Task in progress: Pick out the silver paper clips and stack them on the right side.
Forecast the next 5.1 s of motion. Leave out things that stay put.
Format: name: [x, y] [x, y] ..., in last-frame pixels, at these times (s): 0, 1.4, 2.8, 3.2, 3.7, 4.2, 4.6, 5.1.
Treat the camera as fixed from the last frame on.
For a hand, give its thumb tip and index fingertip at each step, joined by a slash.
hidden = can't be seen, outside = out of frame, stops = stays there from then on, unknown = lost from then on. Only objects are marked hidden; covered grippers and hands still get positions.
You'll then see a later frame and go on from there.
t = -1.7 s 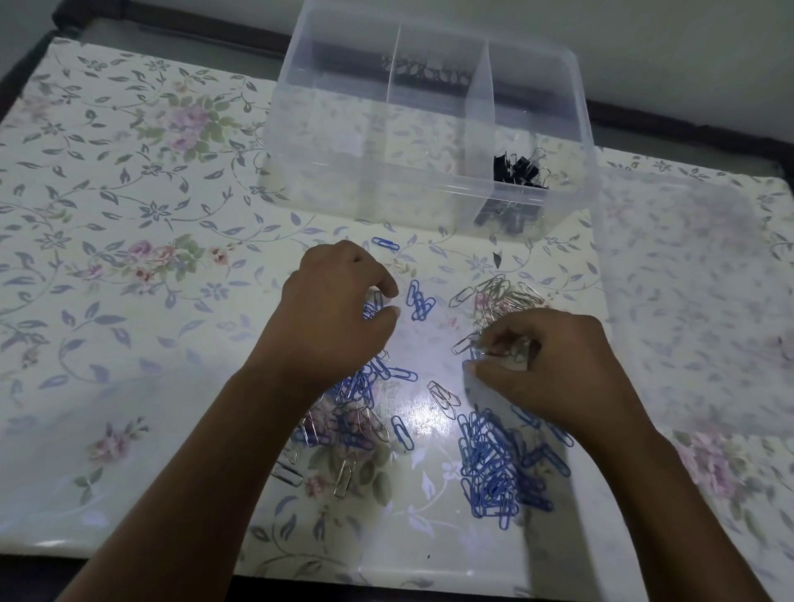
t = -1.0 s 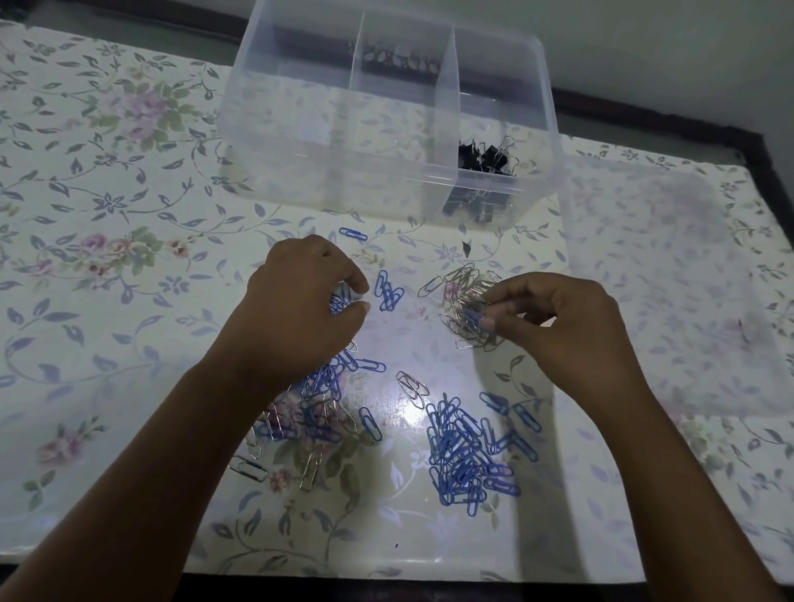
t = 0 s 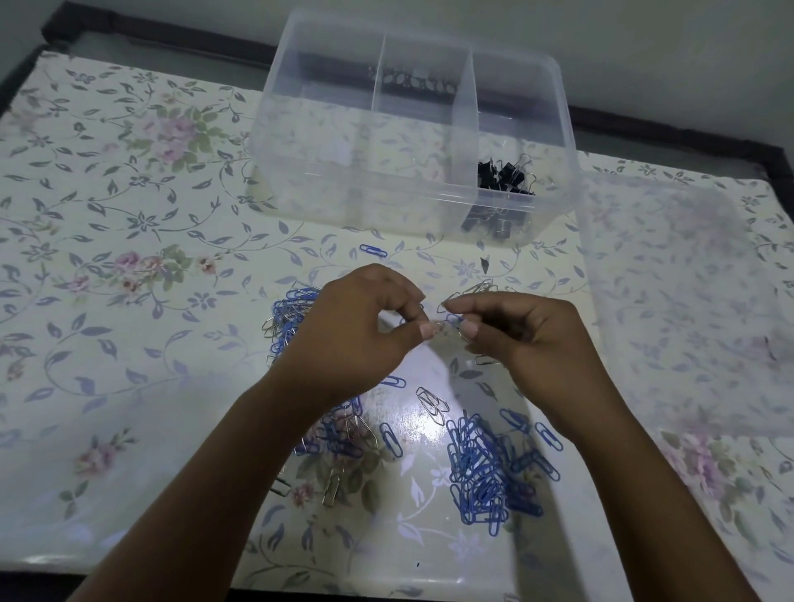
blue paper clip: [454, 320] [460, 301] [496, 338] [505, 324] hidden hidden hidden hidden
silver paper clip: [438, 324] [435, 296] hidden hidden hidden hidden hidden hidden
pair of silver paper clips: [432, 405] [432, 405] [432, 405] [432, 405] [432, 405] [432, 405] [480, 354] hidden
pile of mixed blue and silver paper clips: [325, 385] [325, 385] [325, 385] [325, 385] [325, 385] [342, 408] [345, 398] [318, 396]
left hand: [431, 326]/[429, 333] [417, 293]/[431, 320] [427, 324]/[429, 314] [421, 320]/[424, 312] [403, 321]/[419, 270] [379, 309]/[383, 305] [365, 320]/[366, 261] [295, 313]/[321, 268]
right hand: [455, 328]/[445, 309] [465, 311]/[456, 310] [496, 346]/[502, 338] [501, 327]/[511, 330] [505, 345]/[516, 342] [432, 374]/[480, 347] [472, 338]/[497, 340] [402, 349]/[380, 307]

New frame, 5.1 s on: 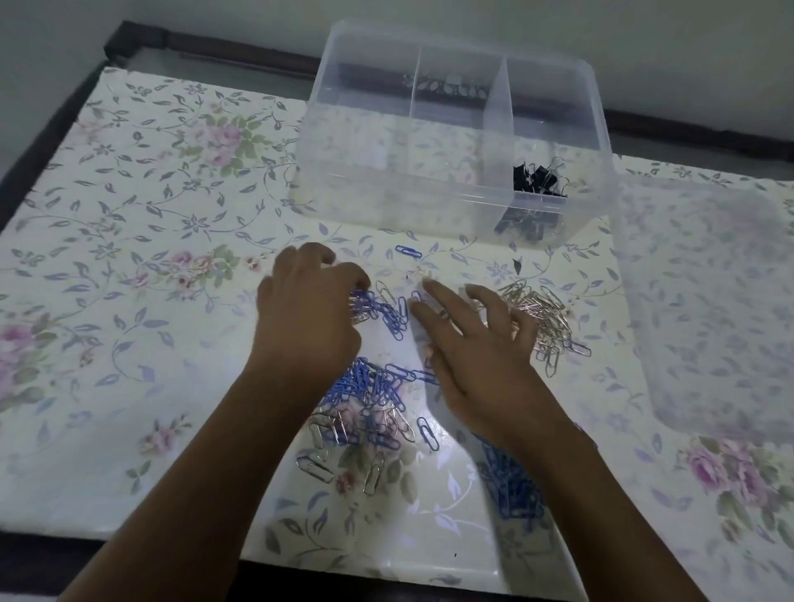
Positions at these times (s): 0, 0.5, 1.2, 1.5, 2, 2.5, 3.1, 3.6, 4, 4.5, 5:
left hand: [336, 311]/[360, 268] [348, 304]/[363, 244] [362, 307]/[362, 245] [364, 306]/[393, 272] [361, 302]/[394, 274] [353, 305]/[377, 266] [389, 310]/[414, 288] [389, 310]/[403, 291] [348, 300]/[356, 280] [312, 299]/[325, 271] [319, 293]/[335, 245]
right hand: [439, 346]/[416, 306] [466, 333]/[440, 320] [464, 347]/[439, 340] [434, 354]/[410, 305] [458, 361]/[467, 386] [434, 349]/[405, 316] [446, 336]/[422, 305] [508, 334]/[475, 289] [450, 338]/[425, 320] [423, 324]/[410, 281] [408, 311]/[374, 277]

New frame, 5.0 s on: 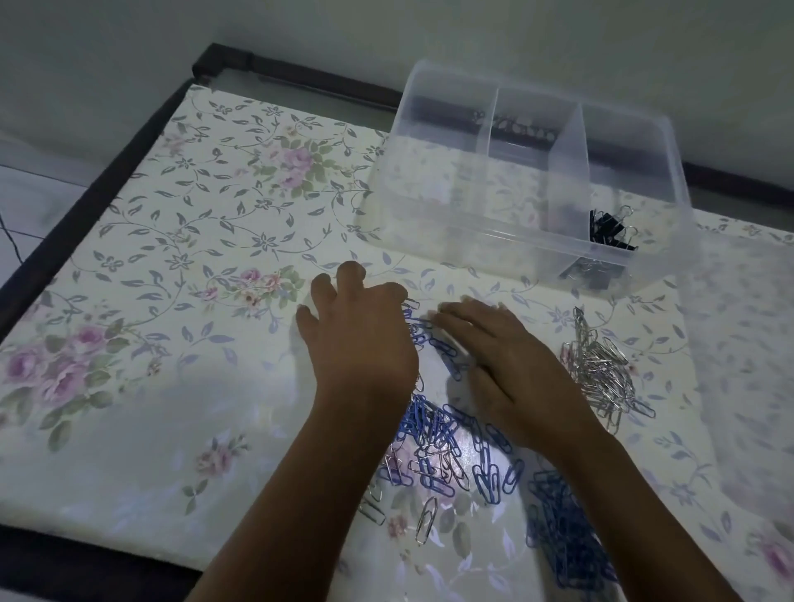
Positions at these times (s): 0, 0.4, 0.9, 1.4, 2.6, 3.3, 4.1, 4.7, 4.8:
pile of blue paper clips: [568, 531] [568, 531] [568, 531] [568, 531] [568, 531] [568, 531] [568, 531] [543, 511] [546, 504]
left hand: [380, 324]/[399, 277] [384, 324]/[404, 286] [385, 325]/[408, 296] [397, 331]/[425, 305] [429, 335]/[442, 317] [446, 339]/[455, 322] [445, 334]/[446, 290] [453, 356]/[443, 303] [444, 352]/[448, 314]
right hand: [472, 354]/[434, 312] [488, 359]/[458, 332] [468, 427]/[437, 376] [521, 467]/[486, 407] [524, 460]/[493, 435] [590, 430]/[589, 434] [599, 487]/[585, 461] [532, 536]/[544, 463] [524, 524]/[543, 461]

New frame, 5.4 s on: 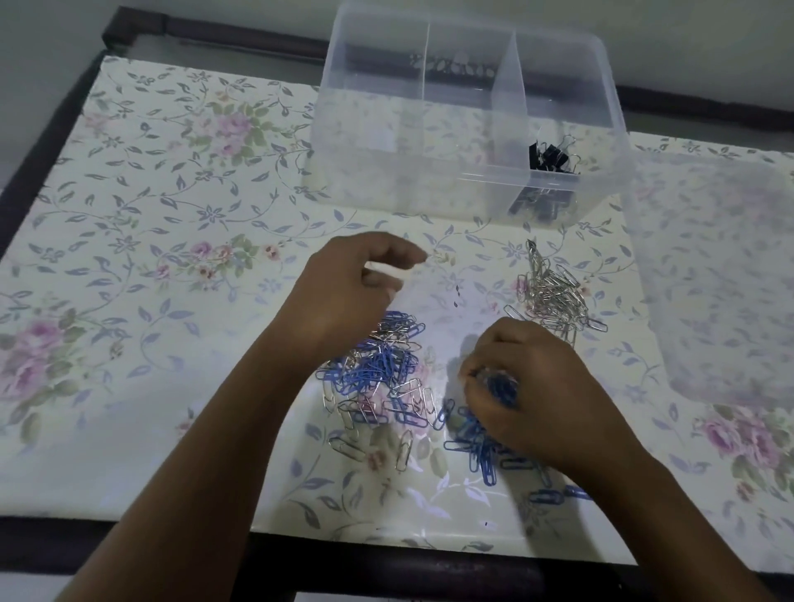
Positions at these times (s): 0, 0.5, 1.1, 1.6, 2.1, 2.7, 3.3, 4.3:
left hand: [381, 286]/[427, 258] [346, 296]/[361, 268] [389, 307]/[432, 284] [345, 285]/[367, 258] [362, 285]/[380, 272] [351, 295]/[385, 280] [367, 317]/[429, 298] [376, 312]/[374, 264]
right hand: [471, 373]/[462, 384] [444, 346]/[435, 305] [450, 344]/[439, 303] [440, 329]/[435, 288] [497, 332]/[478, 304] [479, 337]/[448, 330] [471, 374]/[465, 395] [478, 325]/[449, 307]

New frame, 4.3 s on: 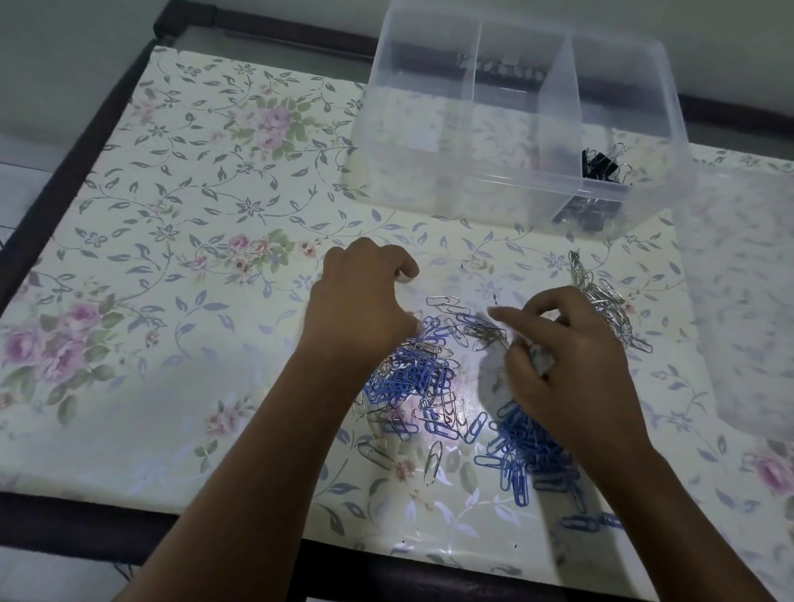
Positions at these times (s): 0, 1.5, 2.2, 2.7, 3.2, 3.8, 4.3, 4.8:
silver paper clip: [443, 302] [465, 312] [461, 290] [463, 287] hidden hidden hidden hidden
blue paper clip: hidden [469, 359] [469, 359] [469, 359] [469, 359] [469, 359] [489, 384] [490, 384]
left hand: [411, 316]/[411, 266] [416, 309]/[474, 285] [409, 281]/[424, 268] [401, 289]/[375, 228] [458, 270]/[482, 230] [394, 256]/[413, 223] [371, 269]/[402, 233] [377, 286]/[420, 255]
right hand: [517, 337]/[487, 316] [514, 338]/[496, 299] [495, 346]/[476, 322] [468, 342]/[460, 287] [561, 298]/[545, 283] [489, 400]/[505, 392] [508, 372]/[476, 371] [529, 343]/[491, 303]

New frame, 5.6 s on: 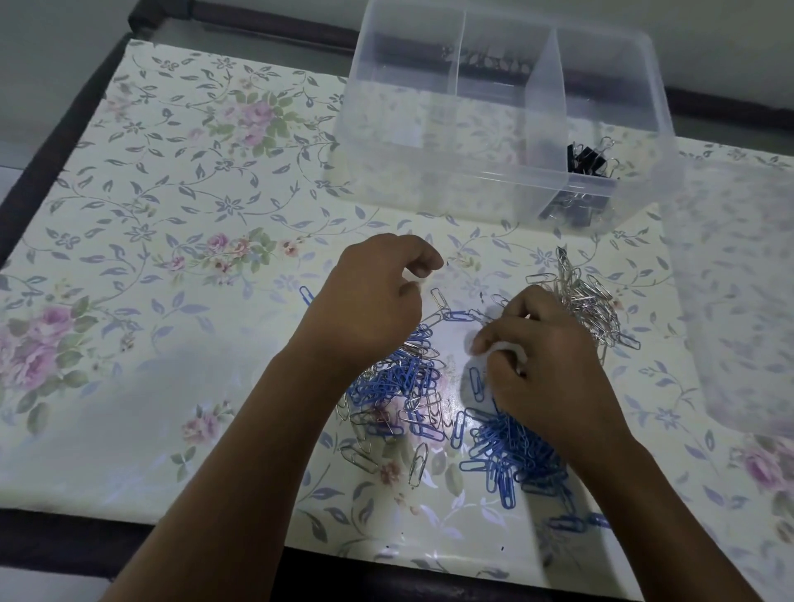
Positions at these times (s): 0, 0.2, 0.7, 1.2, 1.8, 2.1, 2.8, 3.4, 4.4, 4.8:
left hand: [400, 279]/[438, 262] [401, 279]/[437, 261] [400, 274]/[437, 262] [420, 304]/[462, 271] [415, 288]/[436, 271] [416, 287]/[437, 270] [422, 286]/[433, 269] [420, 286]/[432, 271] [421, 286]/[432, 270] [453, 322]/[486, 287]
right hand: [503, 340]/[471, 333] [502, 338]/[464, 311] [526, 335]/[487, 327] [495, 342]/[458, 301] [491, 355]/[452, 348] [525, 334]/[487, 298] [486, 363]/[445, 352] [497, 352]/[451, 336] [514, 338]/[473, 311] [534, 337]/[497, 304]

